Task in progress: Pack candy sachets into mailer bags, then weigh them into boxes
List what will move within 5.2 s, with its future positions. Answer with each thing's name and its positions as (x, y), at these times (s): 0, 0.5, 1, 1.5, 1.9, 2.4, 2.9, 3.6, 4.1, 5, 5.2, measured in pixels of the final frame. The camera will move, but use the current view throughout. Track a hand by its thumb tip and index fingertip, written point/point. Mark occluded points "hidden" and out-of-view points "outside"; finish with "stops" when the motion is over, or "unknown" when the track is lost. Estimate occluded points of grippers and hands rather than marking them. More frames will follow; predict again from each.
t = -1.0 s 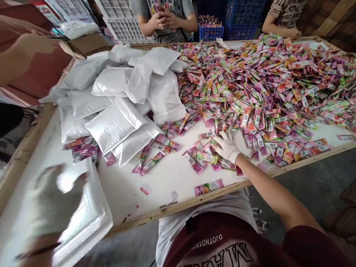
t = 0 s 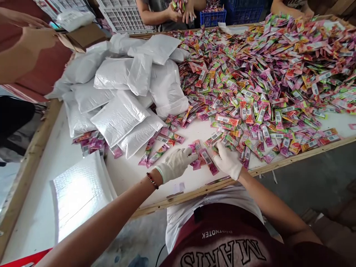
bunch of candy sachets: (196, 154) (196, 154) (203, 157) (227, 163) (207, 139) (203, 143) (224, 135) (201, 126) (218, 141) (227, 140) (224, 144)
left hand: (183, 162)/(193, 160) (186, 157)/(194, 156) (198, 159)/(206, 158) (224, 169)/(225, 165) (210, 146)/(210, 139) (197, 146)/(201, 143) (219, 140)/(222, 138) (204, 133)/(203, 133) (213, 147)/(213, 144) (221, 143)/(223, 140) (220, 149)/(222, 146)
right hand: (213, 154)/(212, 152) (226, 147)/(225, 148) (231, 152)/(230, 150) (232, 148)/(230, 143) (241, 133)/(243, 133) (236, 135)/(236, 135) (226, 120)/(228, 119) (248, 139)/(240, 133) (248, 129)/(246, 130) (236, 129)/(240, 124) (233, 135)/(236, 130)

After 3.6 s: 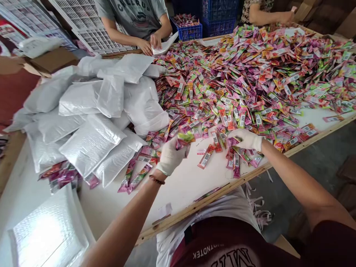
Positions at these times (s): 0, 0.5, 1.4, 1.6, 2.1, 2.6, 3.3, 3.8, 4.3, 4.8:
white bubble mailer bag: (47, 234) (47, 234) (47, 234) (47, 234) (47, 234) (47, 234) (47, 234) (47, 234) (47, 234) (35, 240)
bunch of candy sachets: (184, 140) (204, 153) (213, 150) (211, 155) (186, 156) (172, 159) (177, 159) (164, 156) (186, 157) (192, 165)
left hand: (188, 147)/(187, 147) (200, 159)/(200, 156) (207, 155)/(210, 151) (208, 160)/(209, 157) (190, 152)/(191, 154) (178, 152)/(178, 153) (183, 153)/(184, 157) (166, 148)/(170, 150) unknown
right hand: (235, 146)/(226, 141) (232, 137)/(231, 138) (222, 137)/(226, 132) (220, 144)/(222, 138) (200, 151)/(198, 149) (199, 145)/(199, 144) (196, 128)/(188, 122) (178, 135)/(174, 129) (177, 166)/(179, 153) (190, 170)/(190, 161)

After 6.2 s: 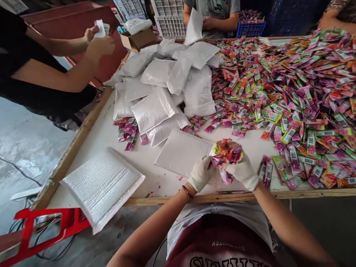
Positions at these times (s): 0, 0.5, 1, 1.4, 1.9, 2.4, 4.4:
white bubble mailer bag: (182, 154) (180, 153) (185, 143) (179, 143) (182, 145) (202, 148) (218, 180)
bunch of candy sachets: (226, 156) (212, 162) (217, 164) (220, 162) (228, 139) (233, 127) hidden
left hand: (213, 165)/(214, 166) (205, 160)/(207, 159) (210, 159)/(213, 159) (213, 157)/(214, 160) (210, 138)/(205, 138) (213, 127)/(203, 129) (212, 231)/(206, 237)
right hand: (223, 163)/(224, 150) (215, 168)/(211, 159) (214, 165)/(212, 158) (216, 157)/(215, 153) (246, 134)/(240, 135) (250, 128)/(252, 129) unknown

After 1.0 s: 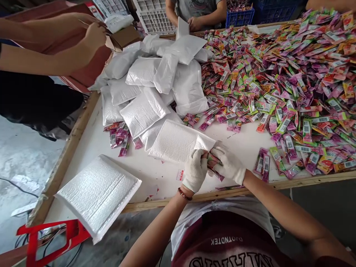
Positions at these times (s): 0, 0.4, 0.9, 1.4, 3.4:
white bubble mailer bag: (179, 143) (172, 145) (175, 146) (196, 146) (216, 175)
bunch of candy sachets: (213, 162) (216, 159) (221, 135) (224, 123) hidden
left hand: (205, 157)/(209, 157) (208, 155)/(210, 157) (201, 136)/(196, 138) (203, 125)/(193, 128) (212, 229)/(208, 235)
right hand: (211, 163)/(208, 156) (212, 155)/(211, 150) (238, 129)/(233, 130) (241, 123)/(244, 123) unknown

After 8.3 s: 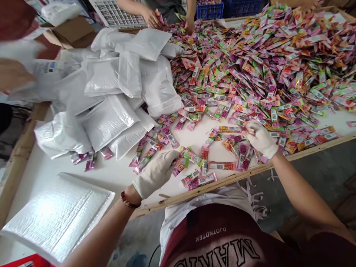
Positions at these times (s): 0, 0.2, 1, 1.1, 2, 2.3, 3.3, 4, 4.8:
bunch of candy sachets: (181, 159) (190, 156) (188, 158) (189, 159) (177, 149) (189, 157) (202, 175) (224, 144) (215, 139)
small handful of candy sachets: hidden hidden (226, 146) (227, 148) (213, 146) (203, 162) (217, 142) (240, 116) (231, 124)
left hand: (175, 162)/(181, 160) (185, 161)/(191, 152) (186, 166)/(185, 163) (184, 166)/(187, 163) (176, 154)/(175, 146) (185, 163)/(184, 158) (197, 180)/(196, 177) (221, 144)/(221, 143) (208, 142)/(212, 139)
right hand: (243, 132)/(242, 132) (237, 134)/(238, 132) (228, 152)/(229, 143) (230, 153)/(229, 148) (215, 148)/(208, 146) (209, 166)/(200, 165) (223, 148)/(218, 140) (241, 125)/(238, 119) (238, 128)/(232, 122)

